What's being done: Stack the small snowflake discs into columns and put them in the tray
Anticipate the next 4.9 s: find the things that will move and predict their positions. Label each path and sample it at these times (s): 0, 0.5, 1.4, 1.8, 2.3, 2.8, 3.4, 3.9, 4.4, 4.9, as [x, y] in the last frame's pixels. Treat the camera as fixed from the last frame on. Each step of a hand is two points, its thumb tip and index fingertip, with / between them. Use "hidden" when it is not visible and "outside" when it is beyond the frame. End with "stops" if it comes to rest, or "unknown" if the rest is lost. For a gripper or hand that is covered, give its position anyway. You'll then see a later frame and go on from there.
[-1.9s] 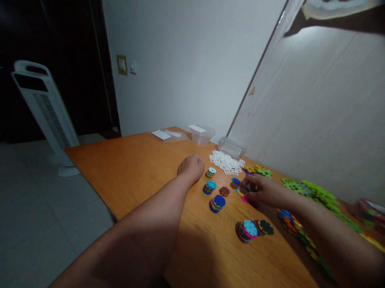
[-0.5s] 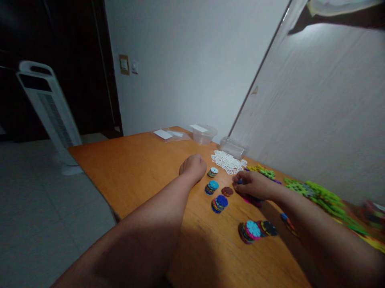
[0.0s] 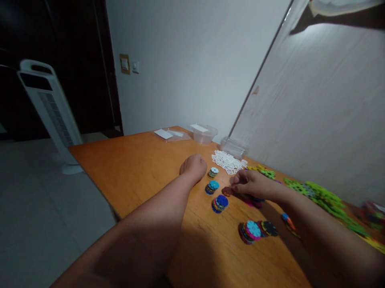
brown snowflake disc: [247, 191] [247, 191] [229, 189] [228, 189] [228, 188] [228, 188] [228, 188] hidden hidden hidden
white snowflake disc: hidden hidden hidden hidden hidden [250, 191] [235, 187] [229, 188] [229, 188] hidden
yellow snowflake disc: [243, 194] [243, 194] [243, 194] [243, 194] [243, 194] [243, 194] [242, 193] [242, 192] [243, 190] [229, 188]
right hand: [233, 190]/[236, 187] [245, 188]/[251, 186] [233, 193]/[234, 193] [229, 198]/[228, 194] [243, 188]/[242, 185] [251, 194]/[255, 194] [235, 192]/[238, 188] [244, 193]/[248, 193] [243, 194]/[247, 193] [235, 188]/[237, 187]

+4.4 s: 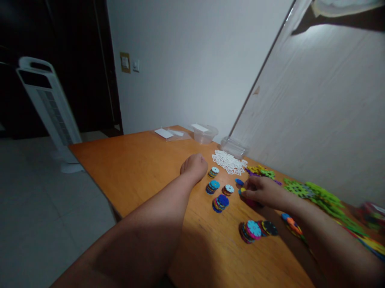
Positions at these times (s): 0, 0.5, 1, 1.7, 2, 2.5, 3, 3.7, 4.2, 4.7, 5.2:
yellow snowflake disc: [243, 190] [229, 188] [229, 188] [229, 188] hidden hidden hidden hidden hidden hidden hidden
light blue snowflake disc: hidden [243, 195] [241, 192] [232, 185] [228, 188] [228, 188] [228, 188] [228, 188] hidden hidden hidden
magenta snowflake disc: [250, 201] [250, 201] [250, 201] [250, 201] [250, 201] [250, 201] [248, 200] [230, 187] stops
right hand: [243, 194]/[247, 193] [235, 188]/[237, 187] [242, 195]/[247, 196] [234, 185]/[238, 186] [240, 185]/[243, 186] [252, 204]/[255, 200] [247, 203]/[252, 198] [228, 184]/[235, 190] [223, 188]/[236, 197] [232, 196]/[232, 192] [235, 192]/[232, 187]

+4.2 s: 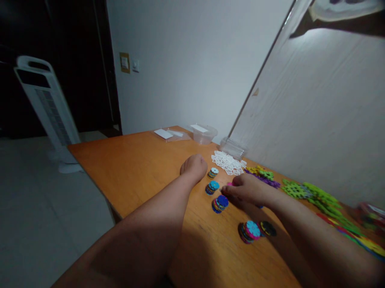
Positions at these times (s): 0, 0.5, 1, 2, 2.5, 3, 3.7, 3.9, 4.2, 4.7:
black snowflake disc: hidden hidden hidden [254, 191] [254, 188] [228, 188] [227, 190] [227, 190] [227, 190] hidden
right hand: [222, 189]/[236, 197] [232, 197]/[231, 193] [235, 193]/[232, 187] [257, 195]/[256, 195] [256, 192]/[259, 189] [232, 191]/[233, 187] [251, 184]/[251, 184] [252, 192]/[251, 190] [250, 193]/[249, 193] unknown

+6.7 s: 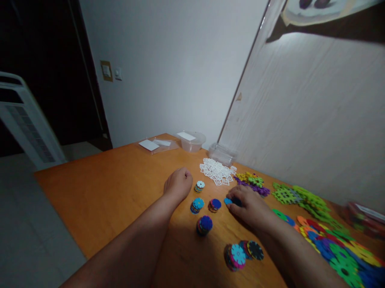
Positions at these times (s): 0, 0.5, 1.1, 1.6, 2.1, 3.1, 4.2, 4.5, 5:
light blue snowflake disc: [228, 201] [219, 199] [216, 203] [216, 203] [216, 203] hidden hidden hidden hidden
brown snowflake disc: hidden hidden [230, 199] [228, 197] [218, 199] [218, 201] [216, 202] [216, 202] hidden
dark blue snowflake disc: hidden hidden hidden hidden hidden hidden [246, 209] [237, 199] [217, 202]
right hand: [231, 205]/[229, 202] [221, 203]/[221, 203] [234, 207]/[231, 206] [230, 201]/[233, 204] [221, 196]/[224, 200] [218, 207]/[218, 204] [247, 215]/[251, 211] [238, 209]/[243, 204] [221, 205]/[222, 199]

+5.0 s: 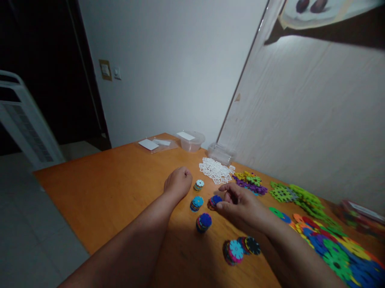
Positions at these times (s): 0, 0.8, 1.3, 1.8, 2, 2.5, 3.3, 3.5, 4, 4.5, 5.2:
brown snowflake disc: hidden [244, 201] [236, 204] [227, 217] [227, 217] [227, 217] hidden hidden hidden hidden hidden
magenta snowflake disc: hidden [245, 216] [243, 215] [242, 214] [241, 214] [248, 205] [228, 216] [227, 216] [228, 217] [228, 217] hidden
brown snowflake disc: hidden hidden hidden hidden hidden [243, 215] [243, 214] [243, 214] [243, 214] [235, 214] [228, 217]
right hand: [219, 203]/[221, 197] [244, 203]/[244, 204] [234, 204]/[238, 210] [241, 207]/[248, 209] [243, 213]/[250, 213] [246, 205]/[248, 217] [228, 215]/[233, 218] [227, 214]/[236, 216] [243, 215]/[251, 213] [235, 211]/[245, 214] [244, 212]/[253, 212]

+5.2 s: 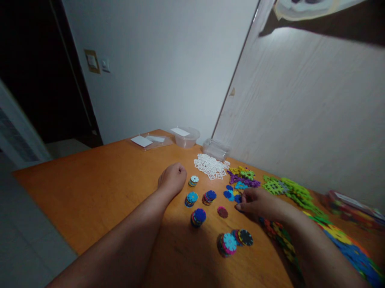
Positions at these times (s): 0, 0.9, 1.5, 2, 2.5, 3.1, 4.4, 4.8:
dark blue snowflake disc: [240, 203] [225, 211] [225, 212] [225, 212] hidden hidden hidden hidden
dark blue snowflake disc: [238, 198] [238, 198] [238, 197] [227, 205] [226, 210] [226, 210] hidden hidden
dark blue snowflake disc: [227, 194] [227, 194] [227, 194] [227, 194] [227, 194] [230, 197] [228, 210] [228, 210]
right hand: [238, 206]/[247, 205] [225, 207]/[231, 209] [238, 199]/[244, 198] [226, 208]/[233, 209] [233, 194]/[234, 194] [230, 194]/[235, 201] [235, 219]/[230, 207] [233, 219]/[233, 211]

